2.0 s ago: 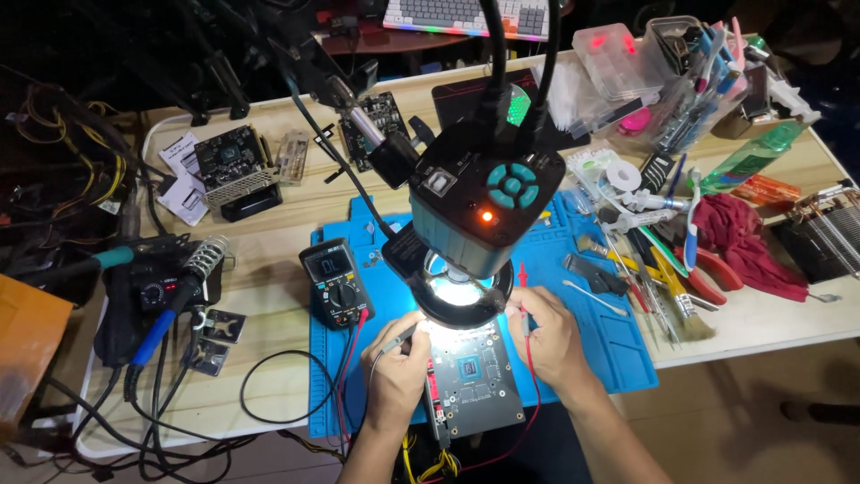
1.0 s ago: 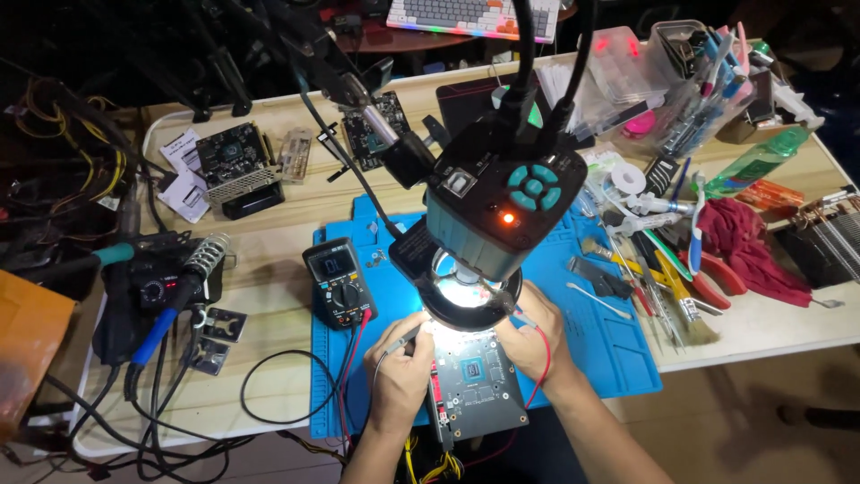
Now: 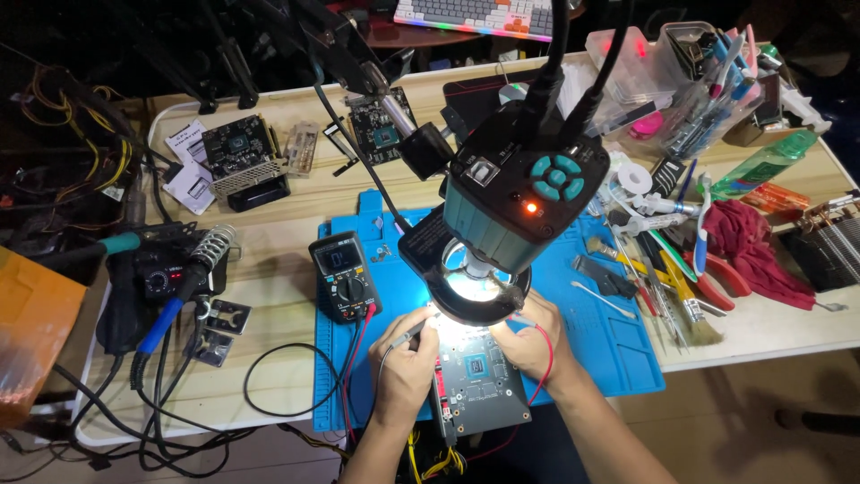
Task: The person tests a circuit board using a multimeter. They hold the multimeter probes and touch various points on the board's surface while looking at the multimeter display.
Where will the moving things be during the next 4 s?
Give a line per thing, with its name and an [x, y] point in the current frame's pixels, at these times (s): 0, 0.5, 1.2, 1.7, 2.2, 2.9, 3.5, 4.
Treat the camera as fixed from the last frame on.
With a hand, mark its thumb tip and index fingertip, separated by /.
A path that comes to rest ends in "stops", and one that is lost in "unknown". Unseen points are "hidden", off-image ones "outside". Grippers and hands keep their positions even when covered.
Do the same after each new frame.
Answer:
right hand: [495, 312]/[498, 318] [497, 316]/[495, 320] [495, 315]/[497, 324] [495, 316]/[492, 316] [496, 315]/[498, 322] [476, 308]/[479, 306] [480, 316]/[485, 308] [501, 314]/[511, 333]

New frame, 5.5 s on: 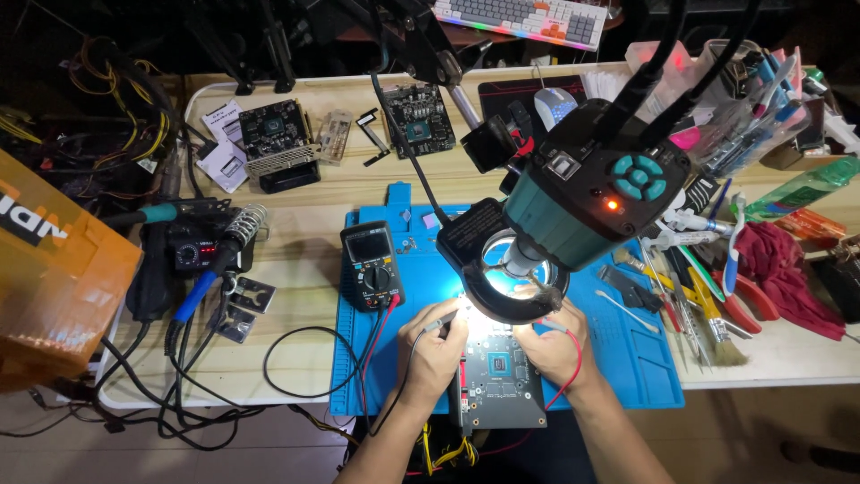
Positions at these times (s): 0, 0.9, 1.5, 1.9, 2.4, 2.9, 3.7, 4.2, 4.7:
left hand: [455, 317]/[462, 304] [453, 319]/[462, 301] [450, 323]/[460, 304] [448, 322]/[458, 304] [448, 319]/[458, 305] [448, 320]/[458, 305] [450, 319]/[458, 305] [455, 323]/[466, 308] [469, 319]/[469, 326]
right hand: [522, 313]/[513, 296] [521, 312]/[512, 303] [519, 313]/[517, 317] [517, 317]/[511, 311] [515, 316]/[505, 302] [516, 319]/[508, 308] [517, 317]/[512, 312] [514, 316]/[509, 306] [519, 318]/[518, 315]

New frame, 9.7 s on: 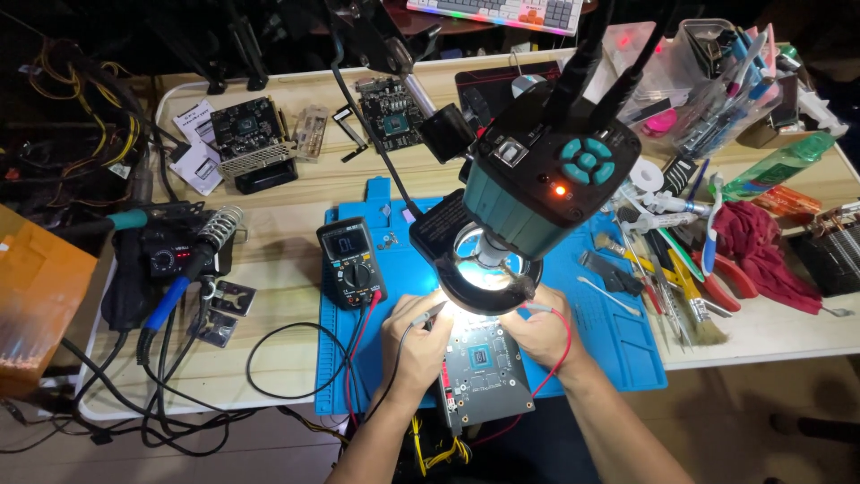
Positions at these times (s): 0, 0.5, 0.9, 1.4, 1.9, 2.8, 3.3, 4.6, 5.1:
red-lead multimeter probe: [536, 307] [529, 309] [530, 309] [531, 309] [528, 302] [520, 310] stops
right hand: [497, 304]/[497, 296] [493, 303]/[495, 300] [496, 308]/[499, 306] [496, 305]/[498, 305] [523, 291]/[509, 289] [510, 300]/[500, 289] stops

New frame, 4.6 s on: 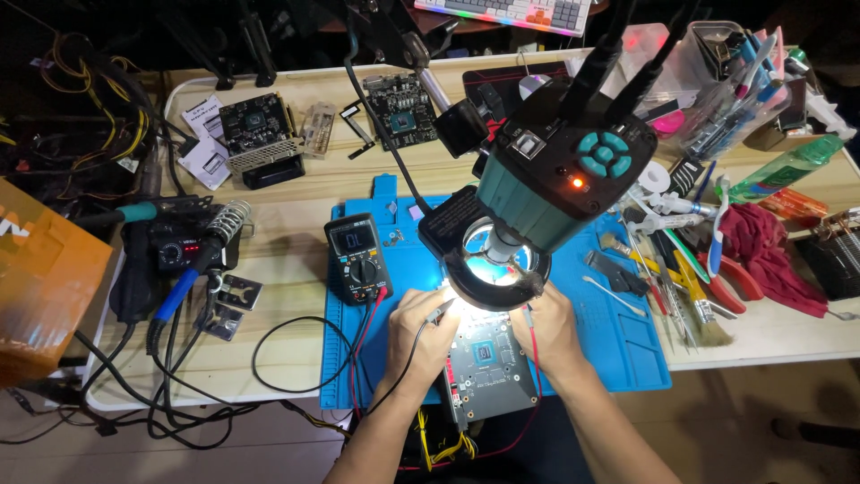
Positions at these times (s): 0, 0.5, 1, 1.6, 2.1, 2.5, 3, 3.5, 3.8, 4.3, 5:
right hand: [521, 297]/[506, 294] [515, 295]/[502, 290] [508, 306]/[506, 304] [497, 313]/[503, 316] [494, 313]/[503, 320] [495, 314]/[503, 320] [494, 313]/[500, 319] [495, 313]/[502, 320] [495, 313]/[502, 320] [495, 312]/[502, 319] [503, 313]/[506, 313]

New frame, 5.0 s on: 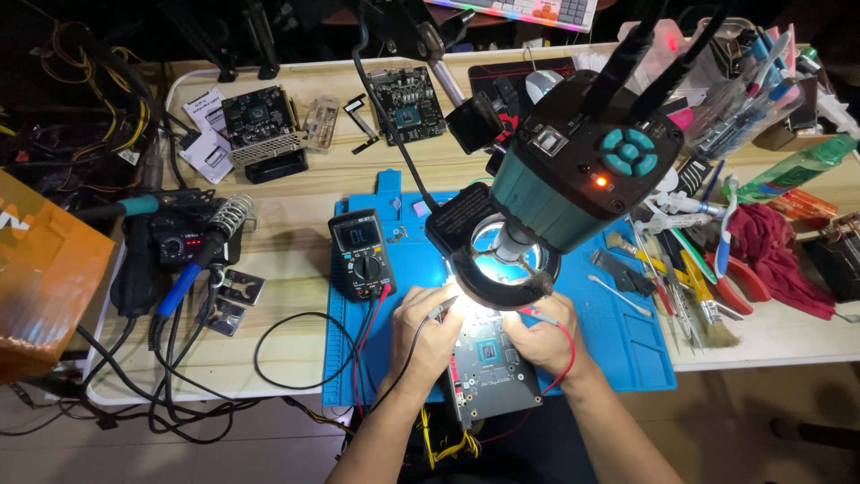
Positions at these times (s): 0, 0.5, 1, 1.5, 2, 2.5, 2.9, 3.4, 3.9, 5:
right hand: [508, 311]/[511, 311] [504, 304]/[506, 304] [497, 302]/[500, 300] [496, 304]/[496, 300] [496, 304]/[500, 302] [496, 304]/[501, 302] [497, 307]/[502, 305] [496, 305]/[502, 305] [498, 306]/[502, 305] [495, 306]/[496, 300]

